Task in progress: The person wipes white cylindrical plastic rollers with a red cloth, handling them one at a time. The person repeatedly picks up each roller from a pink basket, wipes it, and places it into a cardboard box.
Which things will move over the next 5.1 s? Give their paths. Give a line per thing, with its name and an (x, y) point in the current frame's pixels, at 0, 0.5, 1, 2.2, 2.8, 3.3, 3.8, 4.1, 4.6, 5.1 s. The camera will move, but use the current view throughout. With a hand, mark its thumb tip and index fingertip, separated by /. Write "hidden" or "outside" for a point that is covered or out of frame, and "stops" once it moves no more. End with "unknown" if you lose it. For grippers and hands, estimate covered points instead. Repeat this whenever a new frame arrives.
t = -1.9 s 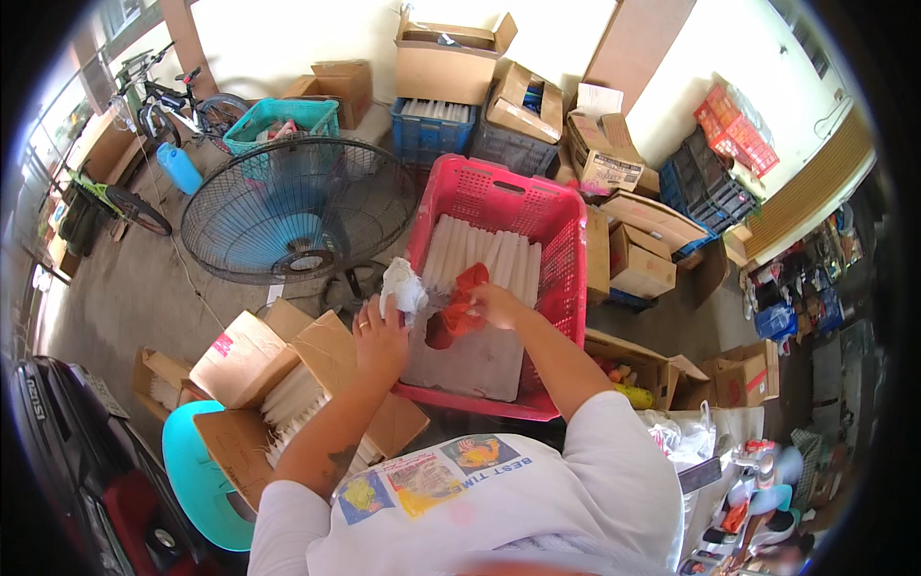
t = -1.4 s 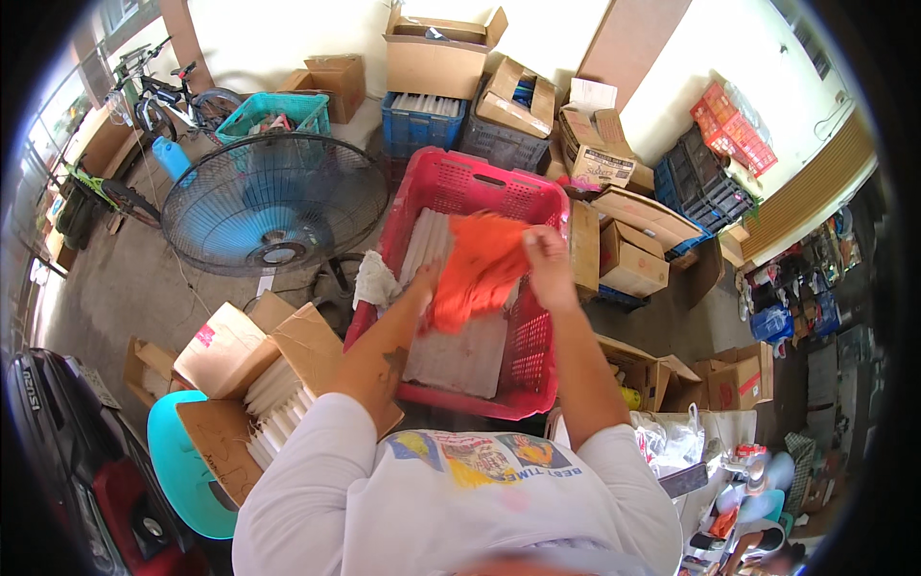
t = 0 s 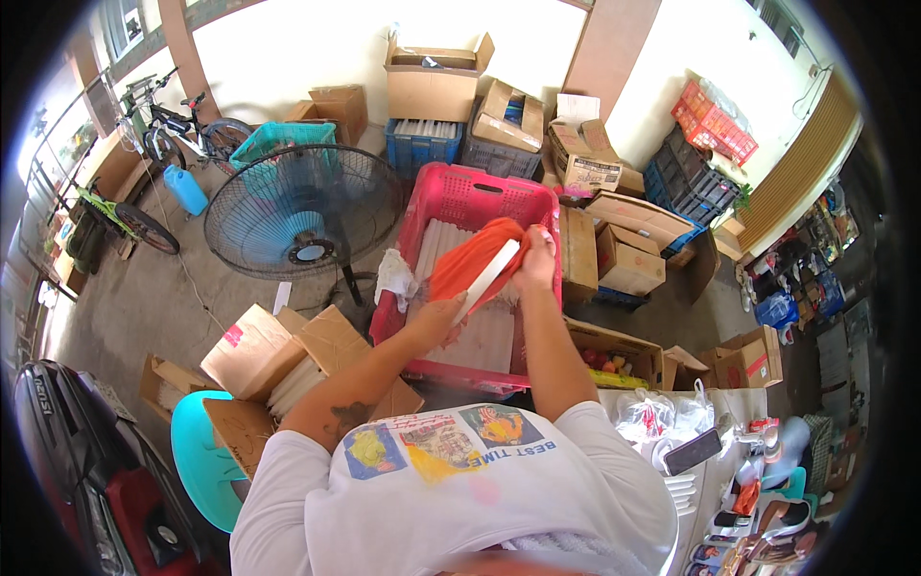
red cloth: (472, 259) (451, 284) (502, 294) (489, 291) (478, 295) (469, 306) (480, 296) (500, 299) (505, 309) (496, 279)
white plastic roller: (485, 282) (476, 265) (454, 254) (316, 423) hidden hidden hidden hidden hidden hidden
left hand: (462, 295)/(466, 323) (439, 264)/(407, 242) (435, 295)/(428, 282) (328, 445)/(323, 445) (421, 310)/(422, 291) (425, 267)/(432, 270) (435, 260)/(443, 255) (456, 287)/(450, 240) (469, 298)/(459, 271) (458, 266)/(462, 239)
right hand: (538, 229)/(535, 228) (471, 257)/(485, 243) (542, 242)/(515, 234) (509, 245)/(507, 235) (520, 225)/(486, 234) (516, 280)/(503, 283) (526, 278)/(505, 274) (503, 278)/(491, 282) (525, 296)/(526, 280) (545, 242)/(549, 234)

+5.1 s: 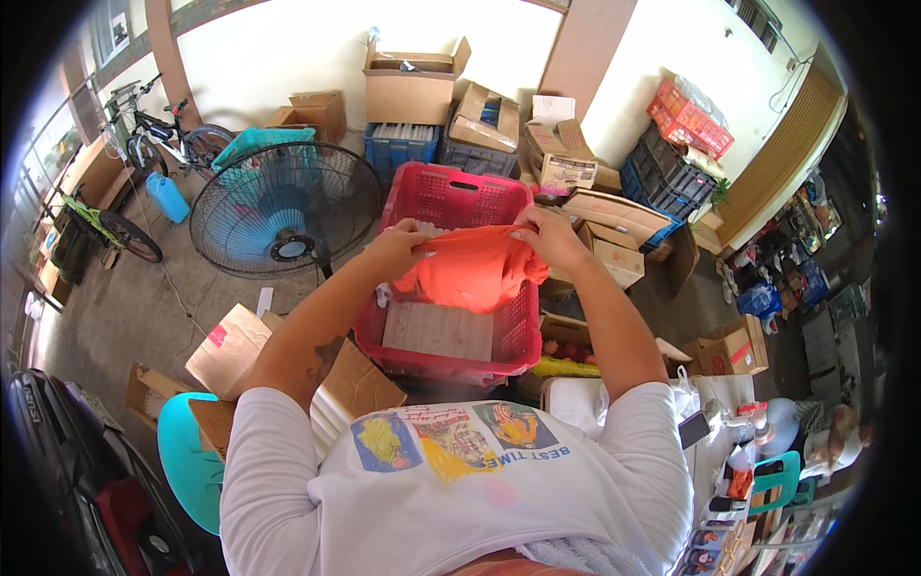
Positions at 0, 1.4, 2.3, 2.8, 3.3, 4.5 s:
red cloth: (472, 268) (512, 293) (451, 282) (478, 284) (486, 284) (484, 273)
white plastic roller: hidden hidden (488, 253) (430, 274) (424, 205) (274, 407)
left hand: (435, 257)/(438, 230) (453, 288)/(436, 276) (474, 304)/(473, 286) (406, 263)/(406, 266) (440, 230)/(447, 241) (291, 422)/(287, 420)
right hand: (518, 231)/(523, 224) (526, 271)/(511, 266) (474, 264)/(466, 261) (484, 247)/(483, 246) (493, 267)/(484, 263) (517, 233)/(495, 233)

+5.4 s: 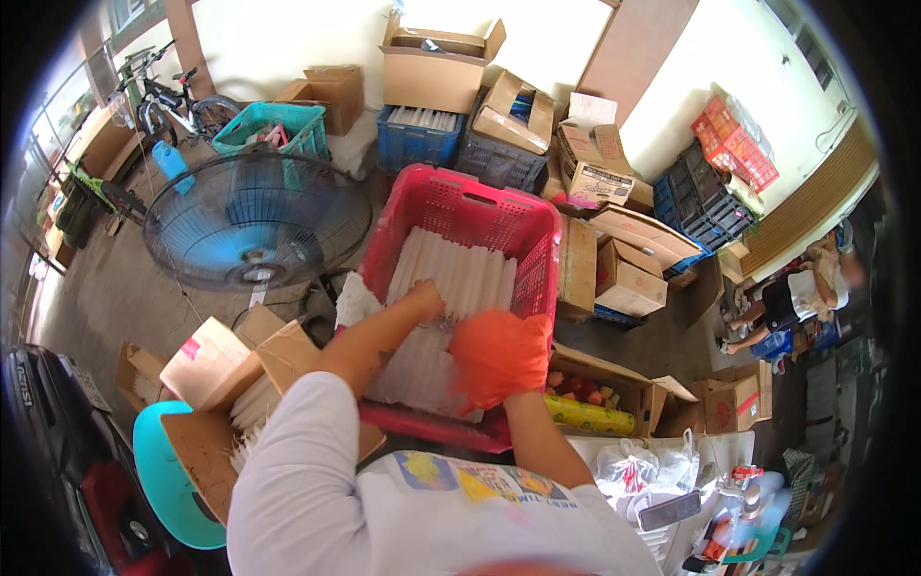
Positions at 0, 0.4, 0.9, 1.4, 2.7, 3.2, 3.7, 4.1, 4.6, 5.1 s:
red cloth: (498, 357) (499, 354) (479, 361) (493, 339) (488, 370) (494, 345) (495, 340) (478, 336) (462, 329) (486, 331)
white plastic roller: hidden hidden (467, 287) (442, 306) (427, 260) (462, 314) (245, 374) (277, 446) (426, 353) (538, 286)
white plastic roller: hidden hidden (508, 305) (458, 336) (443, 300) (457, 349) (265, 383) (281, 458) hidden hidden
left hand: (439, 304)/(427, 290) (427, 295)/(414, 286) (464, 337)/(460, 333) (450, 348)/(448, 340) (450, 331)/(441, 311) (445, 374)/(434, 348) (268, 422)/(259, 406) (291, 464)/(282, 469) (397, 378)/(405, 397) (404, 283)/(452, 295)
right hand: (477, 341)/(489, 320) (481, 347)/(490, 329) (461, 343)/(470, 327) (445, 325)/(444, 304) (474, 366)/(491, 340) (467, 341)/(467, 317) (534, 302)/(503, 291) (521, 287)/(498, 284) (469, 293)/(458, 296) (459, 322)/(467, 319)

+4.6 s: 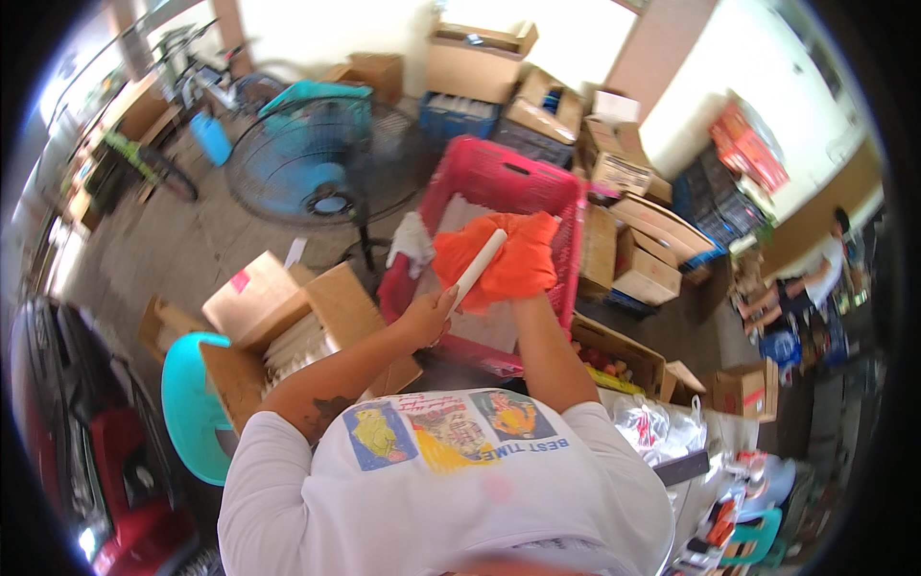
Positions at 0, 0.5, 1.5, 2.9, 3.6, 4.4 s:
red cloth: (504, 259) (527, 249) (507, 274) (536, 282) (516, 287) (517, 310)
white plastic roller: (476, 269) (568, 216) (446, 294) hidden hidden hidden
left hand: (451, 288)/(454, 311) (464, 210)/(500, 225) (417, 316)/(405, 327) (440, 307)/(438, 277) (441, 314)/(438, 280) (485, 262)/(506, 277)
right hand: (511, 229)/(501, 232) (507, 240)/(512, 240) (530, 235)/(524, 236) (544, 250)/(523, 247) (520, 264)/(498, 264) (536, 290)/(516, 290)

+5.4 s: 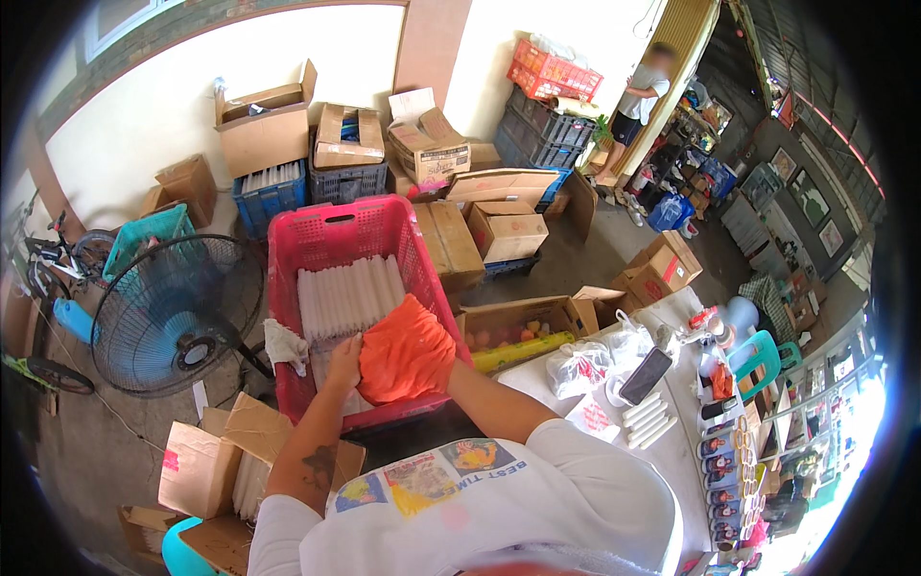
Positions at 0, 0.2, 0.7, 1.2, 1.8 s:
left hand: (359, 336)/(365, 340) (361, 338)/(357, 325) (347, 331)/(331, 331) stops
right hand: (405, 330)/(392, 341) (405, 330)/(392, 342) (405, 326)/(393, 339) (407, 340)/(416, 327) (400, 329)/(389, 340)

